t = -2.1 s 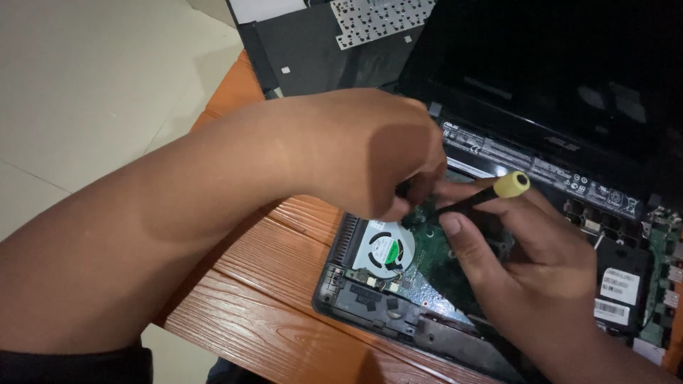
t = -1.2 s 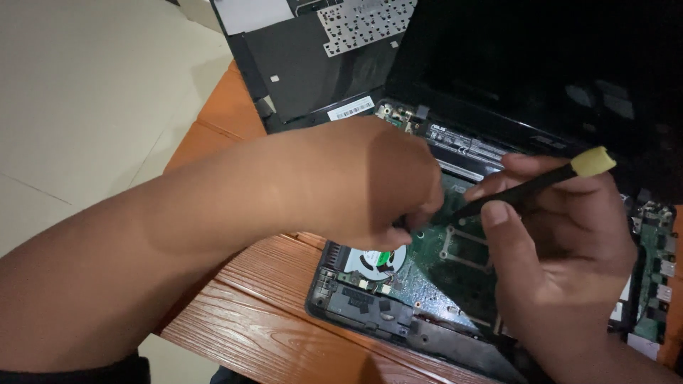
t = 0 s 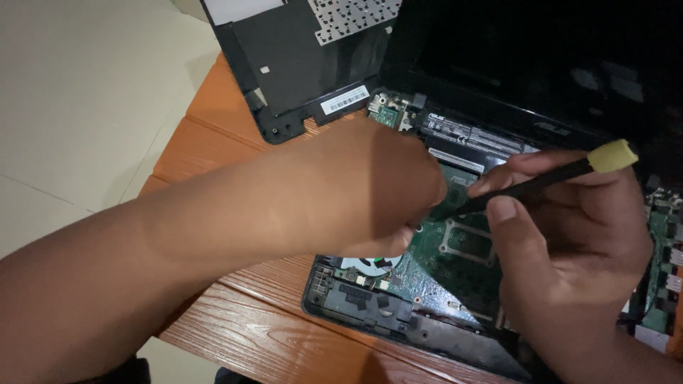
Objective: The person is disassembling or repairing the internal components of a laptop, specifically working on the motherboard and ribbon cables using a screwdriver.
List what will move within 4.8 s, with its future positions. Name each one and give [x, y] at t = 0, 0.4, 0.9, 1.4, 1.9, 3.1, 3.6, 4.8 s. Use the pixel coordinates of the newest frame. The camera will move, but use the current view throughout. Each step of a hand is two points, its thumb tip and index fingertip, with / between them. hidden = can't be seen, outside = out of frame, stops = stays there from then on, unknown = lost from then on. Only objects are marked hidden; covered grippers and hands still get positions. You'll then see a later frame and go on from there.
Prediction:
black precision screwdriver with yellow cap: [536, 185] [539, 183] [554, 180] [558, 180] [563, 175] [627, 137] [621, 137] [678, 129]
left hand: [402, 223]/[383, 217] [396, 219]/[387, 219] [388, 226]/[386, 240] [397, 228]/[390, 231] [401, 239]/[393, 226] [439, 188]/[442, 206] [443, 238]/[420, 234] [468, 205]/[451, 204]
right hand: [506, 193]/[525, 163] [508, 190]/[527, 163] [517, 190]/[537, 160] [522, 191]/[547, 159] [530, 182]/[548, 159] [597, 151]/[621, 108] [590, 152]/[617, 111] [631, 149]/[676, 103]

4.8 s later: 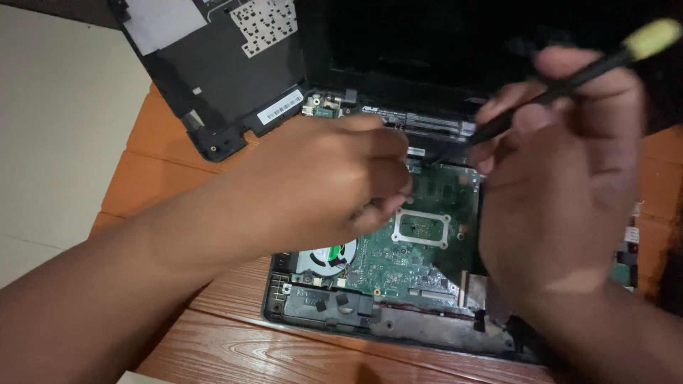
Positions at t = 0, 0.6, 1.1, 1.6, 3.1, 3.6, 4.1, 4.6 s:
black precision screwdriver with yellow cap: [555, 92] hidden hidden outside [592, 255] stops
left hand: [401, 194]/[386, 196] [395, 182]/[381, 176] [402, 184]/[386, 169] [440, 187]/[429, 181] [474, 270]/[463, 264] [473, 261]/[462, 258] [434, 237]/[434, 216] [390, 193]/[390, 183]
right hand: [528, 116]/[555, 66] outside outside outside unknown

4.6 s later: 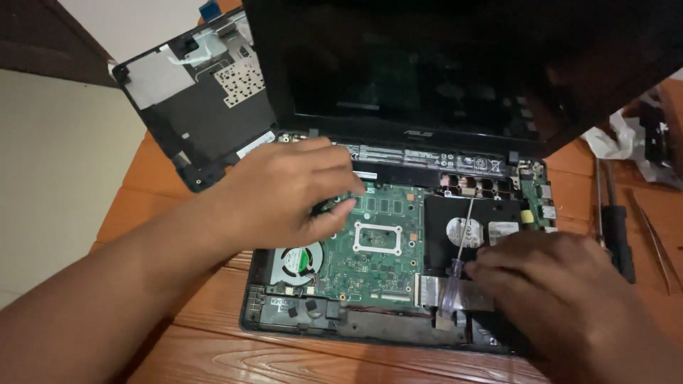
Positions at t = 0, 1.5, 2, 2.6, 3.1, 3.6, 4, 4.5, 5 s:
left hand: [352, 201]/[353, 193] [241, 113]/[256, 103] [334, 248]/[326, 240] [334, 253]/[328, 238] [335, 253]/[324, 239] [336, 255]/[326, 240] [337, 253]/[331, 238] [311, 161]/[331, 141] [193, 52]/outside
right hand: [511, 327]/[474, 269] [476, 354]/[437, 305] [483, 342]/[440, 304] [473, 348]/[439, 301] [475, 342]/[442, 303] [477, 347]/[442, 304] [476, 346]/[449, 305] [470, 351]/[441, 301] [507, 345]/[494, 305]

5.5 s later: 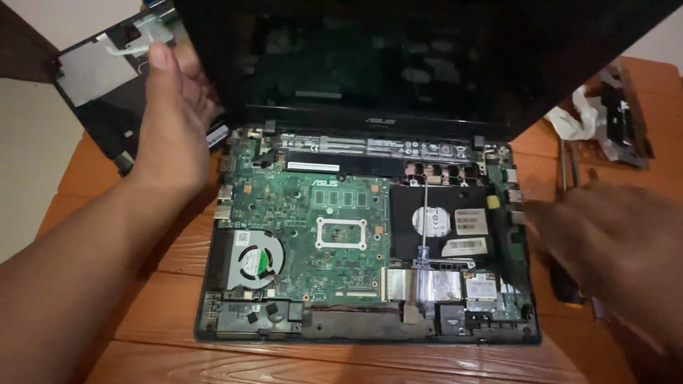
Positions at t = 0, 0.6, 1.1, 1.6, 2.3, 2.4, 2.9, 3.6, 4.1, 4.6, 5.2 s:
black precision screwdriver with yellow cap: [503, 247] [503, 247] [529, 225] [551, 201] [541, 217] [543, 215] [526, 212] [516, 213] [516, 216] stops
left hand: [150, 58]/[231, 33] [169, 57]/[207, 88] [174, 60]/[192, 93] [178, 60]/[197, 89] [185, 65]/[205, 58] [186, 62]/[205, 81] [187, 63]/[199, 88] [187, 63]/[201, 88] [190, 59]/[201, 92] [192, 63]/[198, 92] [193, 64]/[200, 93]
right hand: [547, 268]/[536, 241] [508, 253]/[537, 261] [525, 230]/[554, 247] [548, 214]/[565, 210] [539, 220]/[555, 201] [542, 219]/[556, 202] [541, 209]/[552, 221] [520, 234]/[541, 188] [490, 221]/[492, 198] [486, 221]/[487, 210] [487, 219]/[488, 208]

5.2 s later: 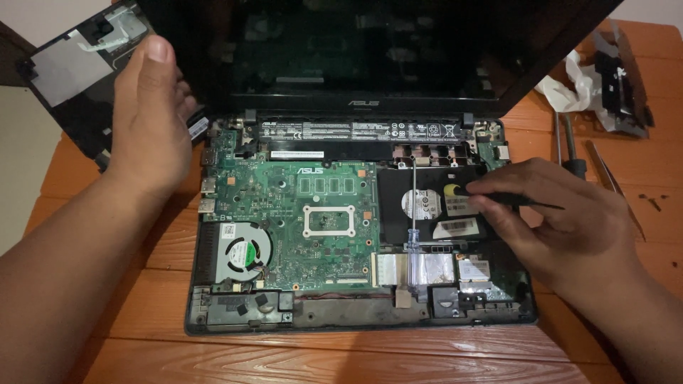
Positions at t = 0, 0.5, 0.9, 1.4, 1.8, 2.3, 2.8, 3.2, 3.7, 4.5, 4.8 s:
black precision screwdriver with yellow cap: [505, 198] outside [497, 218] [514, 228] [534, 267] [524, 271] [538, 264] [528, 226] [499, 214] [494, 212] [494, 211]
left hand: [154, 54]/[170, 85] [162, 48]/[186, 81] [144, 56]/[199, 64] [151, 59]/[205, 59] [153, 67]/[201, 54] [125, 62]/[174, 30] [142, 62]/[97, 10] [267, 199]/[244, 181] [250, 220]/[226, 191] [269, 241]/[287, 164] [280, 253]/[298, 165]
right hand: [475, 200]/[475, 189] [646, 292]/[631, 250] [492, 235]/[483, 198] [519, 211]/[517, 179] [530, 283]/[531, 279] [506, 269]/[506, 268] [530, 256]/[546, 289] [509, 226]/[513, 219] [495, 231]/[492, 201] [492, 230]/[498, 189] [490, 235]/[494, 193]

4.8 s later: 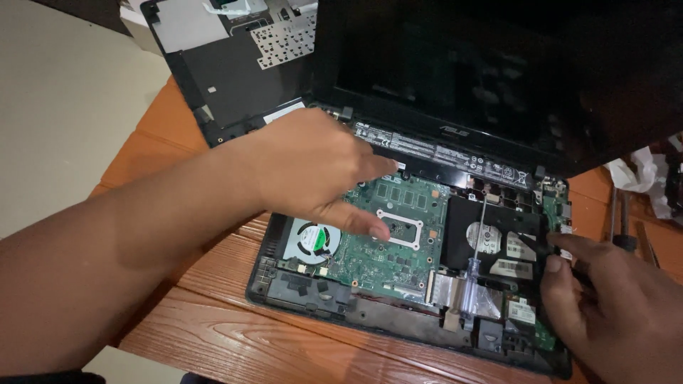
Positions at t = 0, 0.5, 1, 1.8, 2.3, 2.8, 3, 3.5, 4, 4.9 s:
black precision screwdriver with yellow cap: [555, 255] [564, 258] [548, 251] [546, 253] [681, 280] [615, 234] [604, 231] [587, 225] [584, 218] [632, 230]
left hand: [379, 239]/[389, 164] [377, 220]/[335, 175] [376, 217]/[346, 168] [376, 213]/[367, 156] [375, 217]/[362, 161] [375, 219]/[366, 159] [375, 219]/[363, 161] [376, 218]/[367, 159] [377, 220]/[363, 161] [386, 199]/[347, 169]
right hand: [547, 276]/[558, 239] [557, 261]/[560, 247] [544, 260]/[543, 238] [535, 272]/[534, 244] [593, 317]/[644, 273] [582, 256]/[587, 220] [571, 235]/[566, 219] [550, 223]/[550, 219] [529, 237]/[533, 224] [591, 258]/[587, 237]

